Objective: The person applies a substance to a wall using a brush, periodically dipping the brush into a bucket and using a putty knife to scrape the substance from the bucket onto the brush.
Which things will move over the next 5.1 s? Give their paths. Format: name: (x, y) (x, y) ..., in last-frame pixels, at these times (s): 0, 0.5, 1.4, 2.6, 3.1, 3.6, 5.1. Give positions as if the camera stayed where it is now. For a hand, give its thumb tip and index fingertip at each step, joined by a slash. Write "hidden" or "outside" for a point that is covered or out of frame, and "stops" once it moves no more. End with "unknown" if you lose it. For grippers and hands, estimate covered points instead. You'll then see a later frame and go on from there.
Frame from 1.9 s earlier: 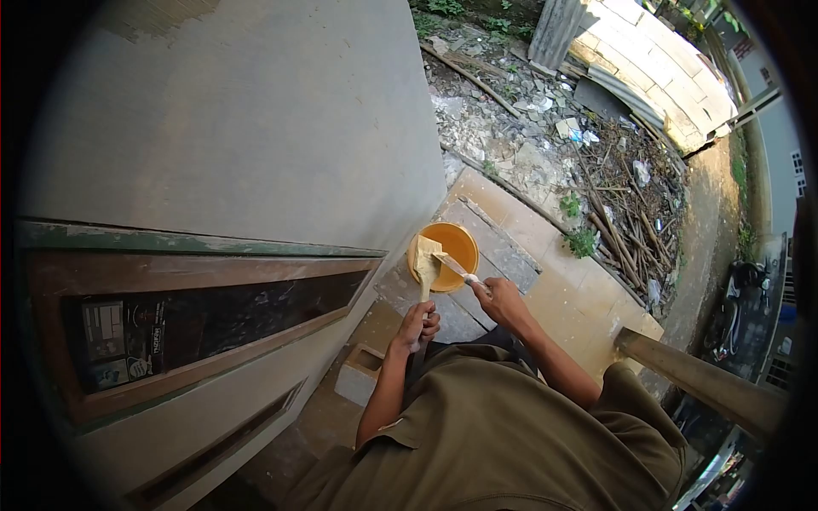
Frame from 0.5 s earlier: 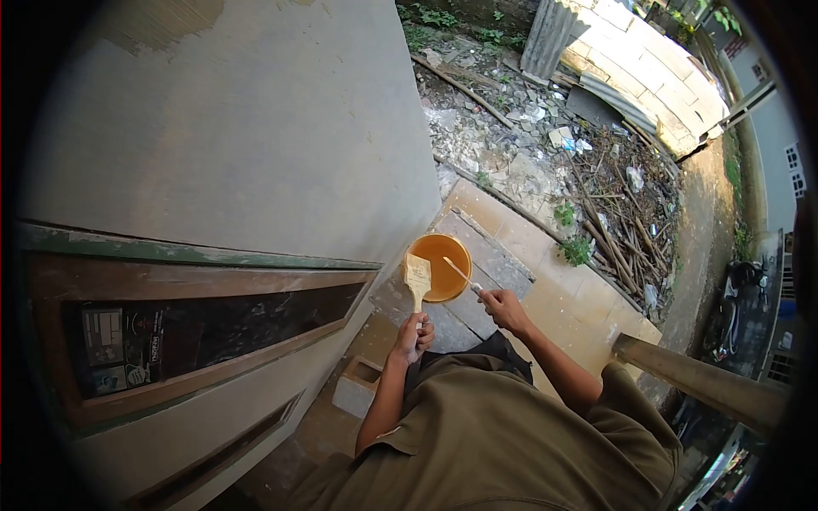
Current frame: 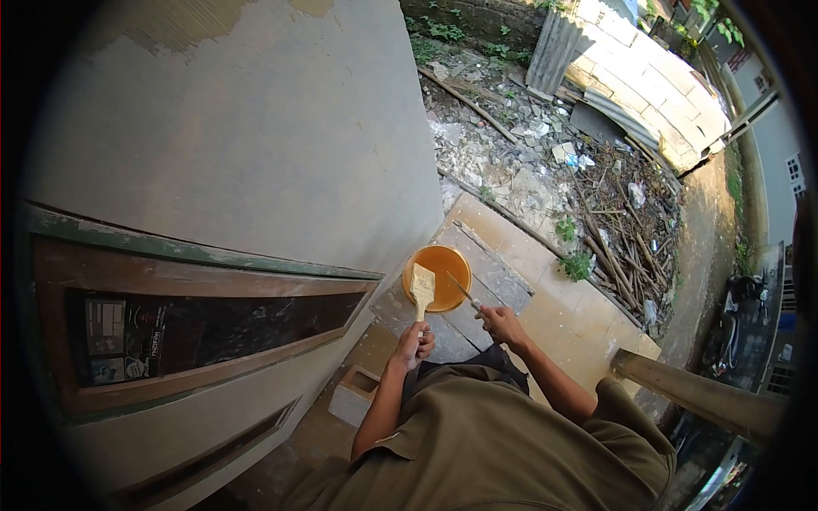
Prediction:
wide cream paintbrush: (422, 294) (424, 293) (429, 290) (439, 283) (436, 276) (449, 272) (463, 288)
paint-stained putty knife: (467, 294) (469, 295) (475, 246) stops
right hand: (484, 307)/(478, 322) (490, 308)/(479, 322) (482, 266)/(490, 254) (454, 299)/(454, 308) (442, 272)/(449, 272) (449, 279)/(464, 277) (484, 296)/(483, 305)

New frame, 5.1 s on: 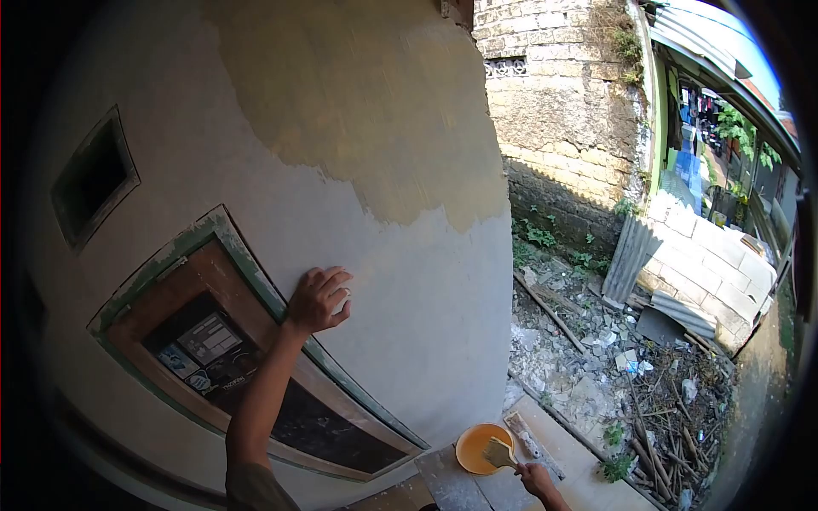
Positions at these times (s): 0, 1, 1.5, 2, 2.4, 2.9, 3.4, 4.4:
wide cream paintbrush: (504, 457) (318, 14) (337, 58) (309, 3) (324, 37) outside (377, 83) (368, 138)
left hand: (348, 302)/(343, 295) (294, 224)/(283, 218) stops
right hand: (519, 465)/(516, 474) (341, 43)/(351, 43) (361, 92)/(371, 95) (326, 28)/(340, 31) (348, 69)/(359, 74) (352, 4)/(371, 9) (405, 114)/(410, 114) (400, 172)/(408, 172)

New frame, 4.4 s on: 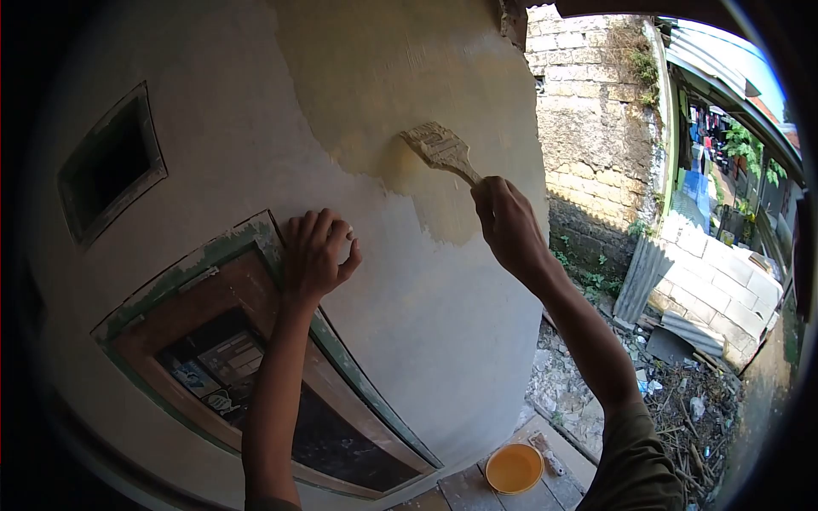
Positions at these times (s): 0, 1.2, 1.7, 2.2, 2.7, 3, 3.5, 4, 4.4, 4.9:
wide cream paintbrush: (445, 153) (488, 200) (473, 195) (497, 196) (522, 347) (532, 455) (514, 466) (524, 462) (530, 474) (530, 483)
left hand: (356, 241)/(343, 237) (357, 238)/(344, 236) (356, 238)/(344, 236) (356, 238)/(345, 234) (357, 244)/(347, 239) (454, 407)/(448, 403) (484, 468)/(480, 458) stops
right hand: (478, 191)/(484, 192) (510, 247)/(520, 249) (494, 243)/(501, 242) (514, 244)/(523, 243) (540, 378)/(545, 370) (552, 469)/(559, 465) (518, 469)/(521, 470) (541, 469)/(548, 469) (545, 491)/(552, 485) (544, 498)/(548, 495)

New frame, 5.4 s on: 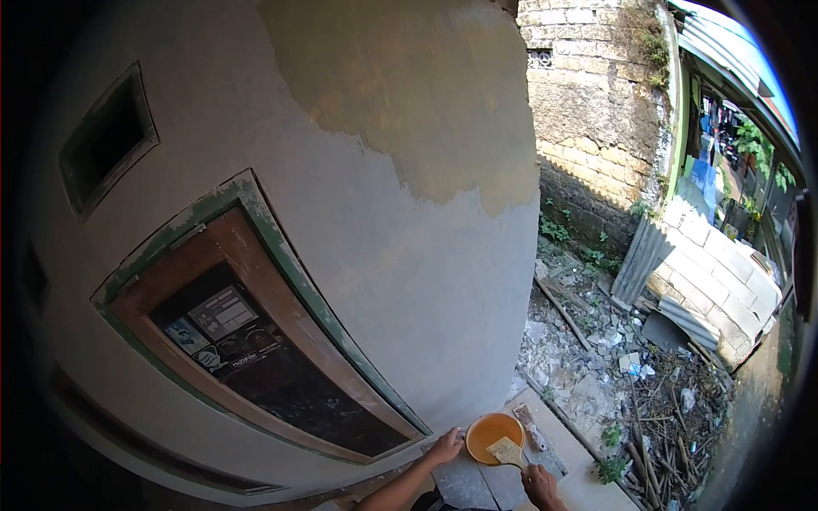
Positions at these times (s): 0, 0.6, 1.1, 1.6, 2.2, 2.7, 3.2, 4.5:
wide cream paintbrush: (510, 455) (515, 434) (404, 93) (329, 71) (320, 26) (335, 83) (340, 124) (310, 39)
left hand: (462, 440)/(460, 428) (449, 430)/(448, 415) (258, 159)/(270, 138) (252, 131)/(258, 116) (251, 133)/(258, 118) (253, 132)/(260, 118) (253, 134)/(258, 121) (245, 128)/(246, 109)
right hand: (522, 476)/(529, 470) (527, 460)/(533, 457) (450, 143)/(461, 147) (365, 115)/(369, 110) (356, 62)/(359, 59) (376, 134)/(381, 127) (369, 177)/(381, 174) (335, 82)/(356, 93)

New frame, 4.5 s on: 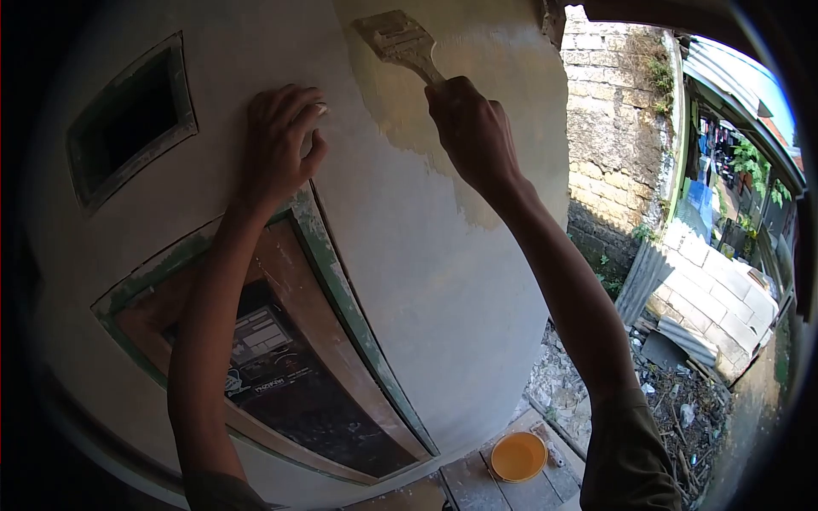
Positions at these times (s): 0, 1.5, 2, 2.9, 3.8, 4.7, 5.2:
wide cream paintbrush: (405, 46) (426, 104) (401, 81) (423, 144) (429, 172) (461, 220) (440, 14)
right hand: (430, 97)/(447, 113) (454, 145)/(465, 161) (419, 108)/(416, 137) (443, 179)/(440, 208) (449, 204)/(448, 230) (480, 246)/(481, 268) (451, 35)/(450, 59)

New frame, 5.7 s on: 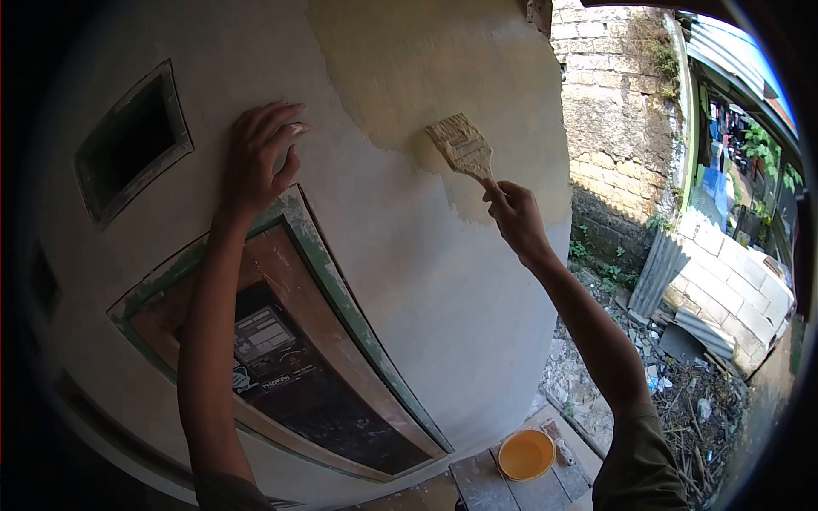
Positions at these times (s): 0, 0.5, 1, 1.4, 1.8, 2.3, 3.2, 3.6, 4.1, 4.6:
wide cream paintbrush: (467, 151) (455, 138) (528, 354) (544, 461) (528, 455) (523, 454) (540, 463) (539, 462) (540, 463) (545, 455)
left hand: (290, 146)/(299, 126) (290, 146)/(297, 127) (298, 197)/(308, 181) (480, 457)/(480, 446) (496, 459)/(493, 454) (498, 459)/(493, 453) (495, 458)/(489, 452) (494, 460)/(487, 453) (495, 458)/(488, 452) (492, 453)/(483, 448)
right hand: (485, 177)/(484, 204) (472, 168)/(473, 193) (546, 375)/(555, 387) (560, 472)/(568, 462) (541, 458)/(542, 457) (531, 460)/(532, 460) (546, 471)/(557, 482) (548, 471)/(559, 481) (550, 472)/(560, 481) (558, 465)/(559, 476)

